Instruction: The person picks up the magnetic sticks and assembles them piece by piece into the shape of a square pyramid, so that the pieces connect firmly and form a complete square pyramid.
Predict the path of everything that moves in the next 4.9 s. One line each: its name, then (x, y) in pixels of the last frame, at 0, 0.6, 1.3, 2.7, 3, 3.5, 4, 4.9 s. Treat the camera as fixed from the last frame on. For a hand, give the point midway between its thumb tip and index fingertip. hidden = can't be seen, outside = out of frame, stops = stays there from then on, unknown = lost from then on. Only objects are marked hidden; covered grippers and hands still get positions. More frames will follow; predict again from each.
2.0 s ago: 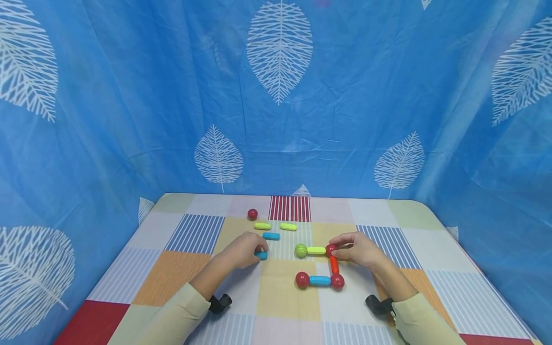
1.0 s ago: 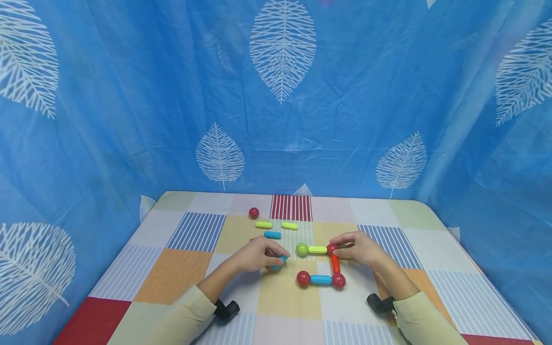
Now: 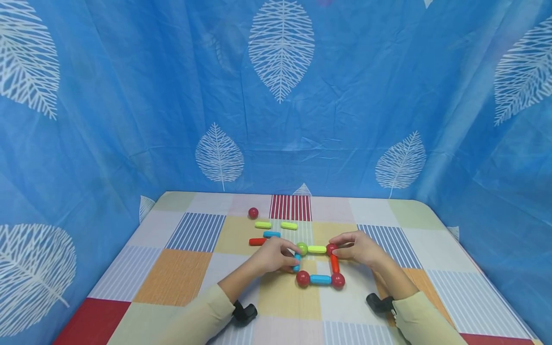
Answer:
red magnetic stick: (257, 241) (257, 241) (257, 241) (257, 241) (260, 241) (260, 242) (269, 241) (293, 254)
left hand: (304, 261) (307, 261) (299, 255) (264, 239) (266, 241) (266, 244) (276, 244) (299, 256)

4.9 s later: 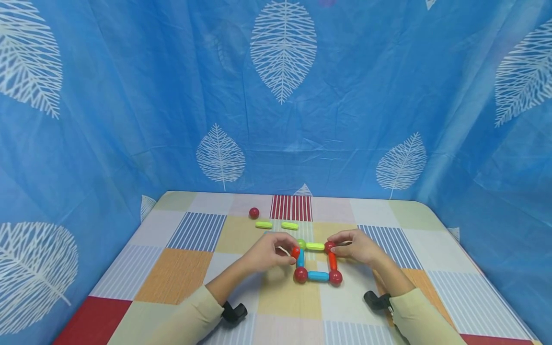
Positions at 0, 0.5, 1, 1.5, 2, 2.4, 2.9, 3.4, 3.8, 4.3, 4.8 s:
red magnetic stick: (294, 254) (303, 263) (303, 263) (302, 264) (308, 270) (316, 271) stops
left hand: (300, 257) (308, 265) (308, 266) (300, 249) (297, 248) (292, 258) (290, 254) (282, 235) stops
right hand: (332, 248) (332, 248) (331, 247) (335, 264) (336, 270) (335, 260) stops

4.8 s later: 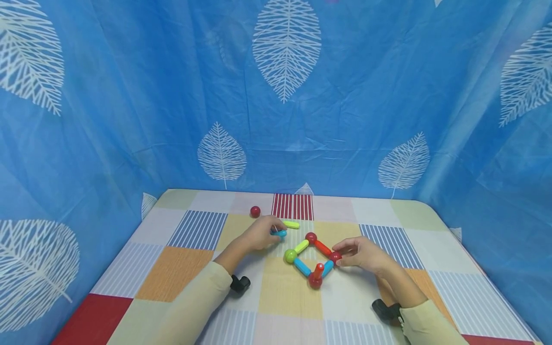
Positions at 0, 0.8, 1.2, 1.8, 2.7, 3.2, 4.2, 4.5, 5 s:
blue magnetic stick: (303, 267) (303, 267) (303, 267) (305, 270) (309, 274) (318, 268) stops
red magnetic stick: (318, 271) (318, 271) (318, 271) (324, 273) (331, 269) (333, 251) (329, 247) stops
blue magnetic stick: (279, 234) (288, 241) (292, 246) (293, 249) (294, 259) (306, 267) stops
left hand: (286, 236) (293, 242) (296, 247) (293, 253) (300, 241) (288, 251) (280, 231) (275, 226) (272, 226)
right hand: (337, 260) (337, 260) (337, 260) (336, 257) (328, 278) (332, 263) (327, 259) stops

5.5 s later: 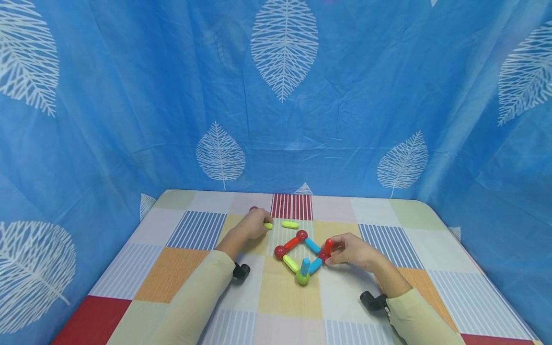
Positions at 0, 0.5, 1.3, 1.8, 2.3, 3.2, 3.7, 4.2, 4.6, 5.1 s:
blue magnetic stick: (315, 266) (315, 266) (315, 266) (315, 266) (315, 266) (318, 269) (315, 259) (312, 249) stops
red magnetic stick: (328, 246) (328, 246) (328, 246) (328, 246) (328, 246) (324, 238) (323, 237) (304, 228) stops
blue magnetic stick: (304, 266) (304, 266) (304, 266) (304, 266) (304, 266) (319, 262) (319, 265) (325, 251) stops
yellow-green magnetic stick: (267, 226) (268, 223) (276, 228) (280, 237) (281, 242) (285, 256) (285, 257) (299, 268) stops
left hand: (271, 227) (273, 226) (282, 230) (285, 239) (286, 243) (284, 257) (292, 238) (283, 254) (283, 256) (285, 237)
right hand: (325, 258) (325, 258) (326, 259) (326, 259) (325, 258) (328, 251) (320, 278) (324, 263) stops

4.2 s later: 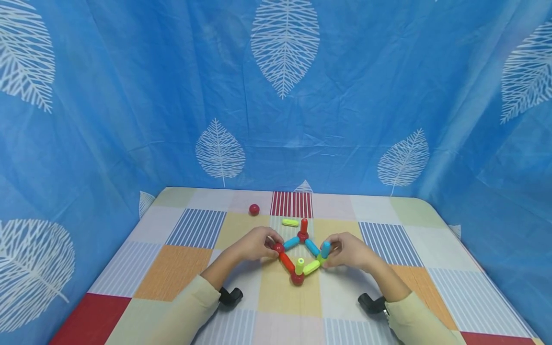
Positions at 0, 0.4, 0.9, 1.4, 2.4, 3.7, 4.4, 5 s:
blue magnetic stick: (325, 249) (325, 247) (325, 247) (325, 247) (325, 247) (325, 247) (325, 247) (321, 238)
yellow-green magnetic stick: (290, 222) (290, 222) (290, 222) (291, 222) (290, 226) (281, 236) (279, 244) (278, 245)
left hand: (282, 252) (283, 254) (285, 235) (295, 223) (293, 227) (285, 238) (283, 245) (278, 253)

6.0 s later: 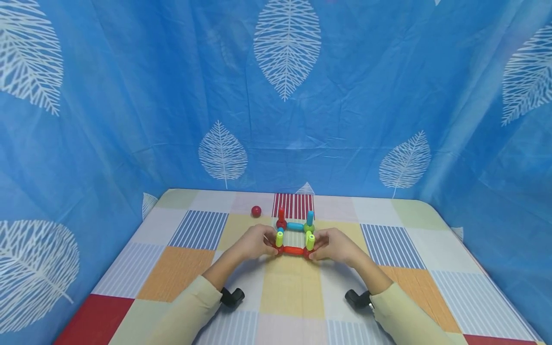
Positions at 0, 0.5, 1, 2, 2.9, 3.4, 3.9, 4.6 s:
yellow-green magnetic stick: (310, 242) (310, 239) (309, 238) (303, 233) stops
left hand: (280, 250) (280, 248) (282, 238) (289, 232) (289, 218) (290, 221) (286, 219) (260, 207)
right hand: (313, 255) (313, 251) (312, 241) (303, 234) (305, 218) (303, 222) (306, 221) (312, 241)

